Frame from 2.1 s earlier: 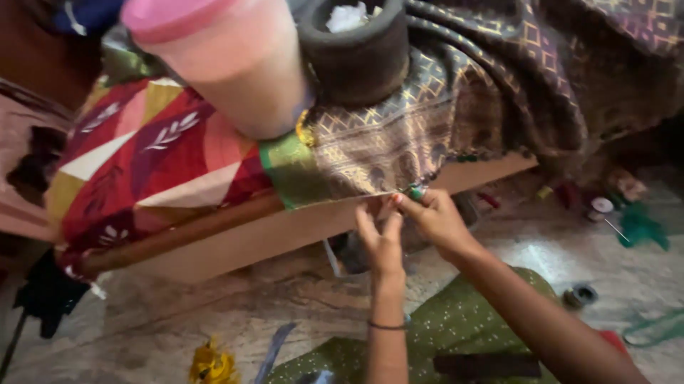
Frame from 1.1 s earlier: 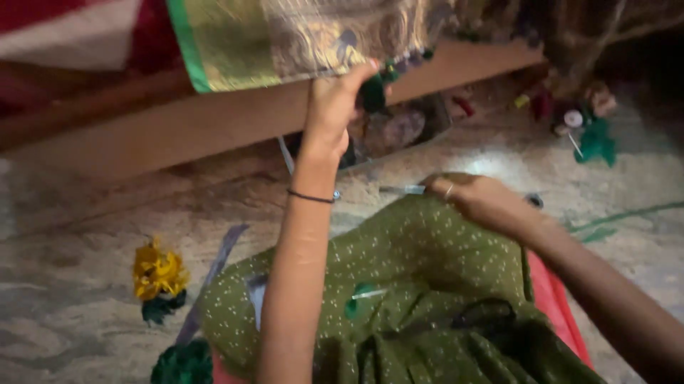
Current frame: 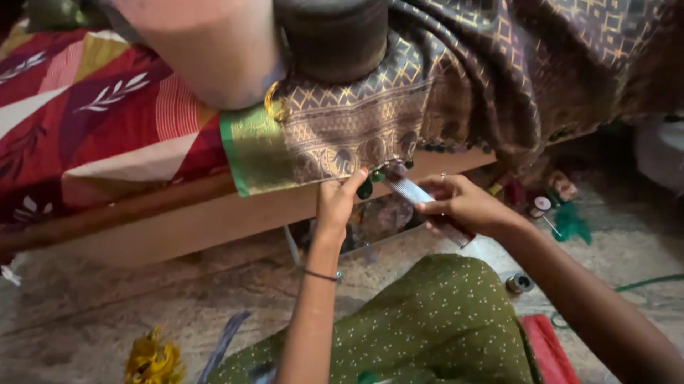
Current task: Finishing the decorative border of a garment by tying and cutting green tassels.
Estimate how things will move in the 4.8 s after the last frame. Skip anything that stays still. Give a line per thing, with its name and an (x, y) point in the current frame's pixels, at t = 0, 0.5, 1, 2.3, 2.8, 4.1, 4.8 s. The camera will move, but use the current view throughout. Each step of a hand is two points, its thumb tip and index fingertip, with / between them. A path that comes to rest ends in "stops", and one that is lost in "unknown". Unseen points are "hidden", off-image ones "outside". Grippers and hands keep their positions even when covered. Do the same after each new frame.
dark brown comb: (425, 205) (426, 189) hidden (433, 346) stops
left hand: (361, 171)/(361, 183) (365, 182)/(365, 194) (370, 179)/(379, 183) (359, 174)/(367, 176) (356, 176)/(362, 177) (352, 171)/(358, 171) (358, 181)/(359, 172)
right hand: (421, 203)/(415, 187) (415, 197)/(398, 191) (452, 323)/(457, 321) (367, 185)/(358, 192) (371, 190)/(364, 184) (337, 131)/(340, 124) (304, 106)/(306, 101)

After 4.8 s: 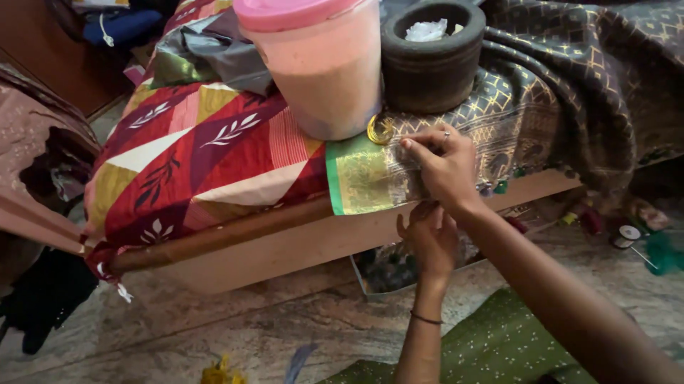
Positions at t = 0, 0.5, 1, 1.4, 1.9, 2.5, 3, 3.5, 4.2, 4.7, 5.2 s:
green thread tassel: hidden (449, 206) (454, 208) (452, 202) (443, 204) (441, 220) (437, 212) (430, 214) (420, 215) (416, 217) (415, 217)
gold thread strand: (400, 143) (473, 173) (623, 234) outside (561, 242) (445, 206) (438, 205) (432, 208) (424, 212) (420, 213) (416, 214)
left hand: (448, 213)/(447, 204) (443, 210)/(445, 211) (446, 209)/(444, 206) (444, 204)/(443, 203) (443, 204)/(441, 202) (439, 204)/(445, 201) (438, 207)/(444, 209) (424, 217)/(426, 216) (421, 219)/(429, 217) (424, 219)/(422, 218) (415, 222)/(426, 219)

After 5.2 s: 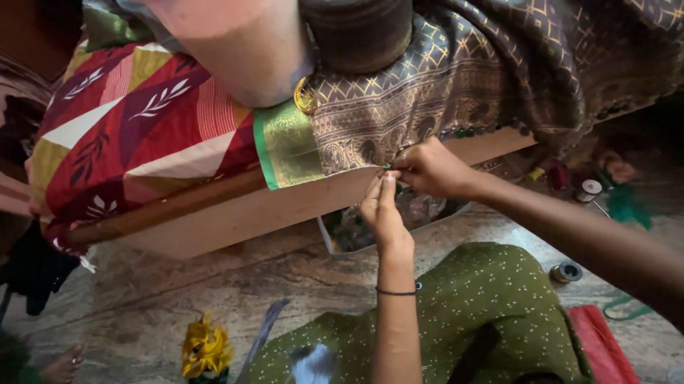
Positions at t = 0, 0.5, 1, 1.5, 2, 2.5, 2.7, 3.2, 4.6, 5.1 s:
green thread tassel: (388, 171) (389, 170) (390, 169) (391, 168) (399, 169) (393, 167) (401, 170) hidden (405, 173) (408, 176)
gold thread strand: (389, 167) (390, 167) (391, 167) (393, 167) (399, 167) (392, 165) (398, 165) (401, 169) (403, 162) (405, 163)
left hand: (388, 176)/(399, 173) (394, 179)/(392, 174) (384, 180)/(394, 177) (389, 175)/(392, 175) (393, 173)/(390, 180) (393, 171)/(391, 178) (398, 173)/(394, 180) (393, 168)/(392, 160) (398, 163)/(401, 165) (400, 162)/(403, 165)
right hand: (400, 176)/(396, 171) (380, 172)/(377, 166) (398, 171)/(390, 162) (402, 174)/(397, 168) (406, 167)/(405, 163) (403, 167)/(398, 168) (402, 164)/(398, 171) (409, 157)/(405, 164) (409, 167)/(406, 160) (414, 167)/(414, 165)

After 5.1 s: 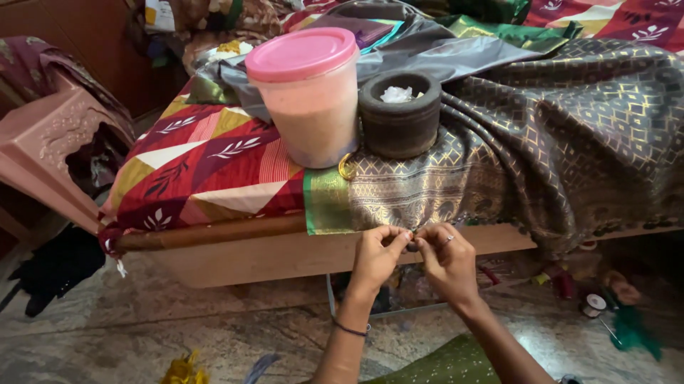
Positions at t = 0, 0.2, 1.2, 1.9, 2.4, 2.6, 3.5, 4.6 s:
left hand: (408, 233)/(411, 236) (408, 234)/(410, 237) (411, 234)/(413, 233) (408, 229)/(402, 225) (403, 231)/(400, 231) (399, 229)/(397, 230) (398, 225)/(398, 241) (391, 241)/(393, 241)
right hand: (419, 240)/(419, 237) (418, 240)/(420, 235) (421, 230)/(420, 230) (416, 231)/(414, 224) (414, 239)/(413, 235) (419, 231)/(420, 230) (418, 227)/(418, 226) outside

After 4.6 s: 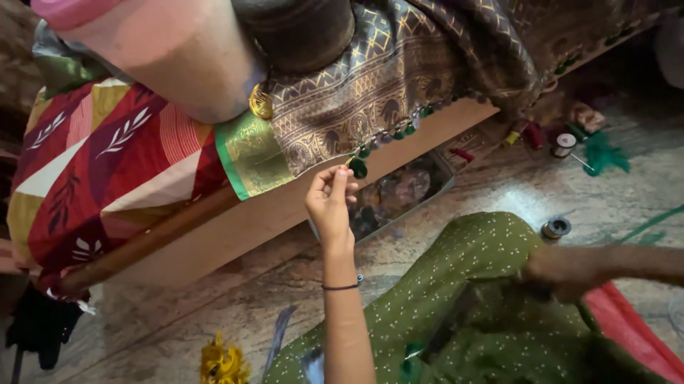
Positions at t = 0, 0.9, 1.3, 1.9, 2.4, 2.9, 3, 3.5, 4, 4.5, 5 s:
black-handled scissors: (515, 288) (453, 206) (465, 205) (477, 157) (471, 151) (448, 148) (448, 145) (454, 143) (530, 342) (503, 311) (503, 311)
green thread tassel: (358, 167) (358, 167) (356, 156) (364, 175) (356, 178) (357, 183) (359, 182) (361, 184) (362, 204) (390, 218) (363, 203)
left hand: (341, 171)/(344, 170) (344, 170)/(345, 173) (348, 162)/(341, 151) (353, 160)/(364, 159) (357, 170)/(367, 166) (360, 175)/(371, 177) (360, 176)/(372, 177) (363, 172)/(370, 173) (358, 194)/(367, 188) (376, 205)/(385, 200) (355, 201)/(354, 206)
right hand: (549, 294)/(543, 295) (472, 227)/(495, 234) (492, 227)/(512, 232) (502, 186)/(518, 176) (505, 182)/(512, 155) (484, 172)/(497, 152) (485, 170)/(492, 150) (501, 161)/(504, 153) (565, 354)/(542, 334) (409, 244)/(411, 222) (439, 363)/(441, 363)

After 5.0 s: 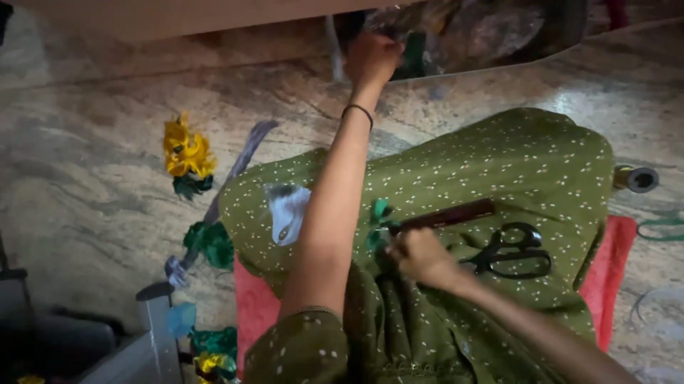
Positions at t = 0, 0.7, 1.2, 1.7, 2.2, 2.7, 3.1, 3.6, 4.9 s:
thin needle: hidden hidden (318, 166) (472, 17) outside outside (469, 0) outside outside
left hand: (401, 47)/(396, 53) (281, 219)/(287, 211) (311, 182)/(309, 178) (473, 43)/(471, 30) outside outside outside outside outside
right hand: (396, 254)/(397, 254) (443, 206)/(426, 188) (385, 188)/(380, 164) (481, 30)/(475, 9) outside outside (496, 2)/outside outside outside

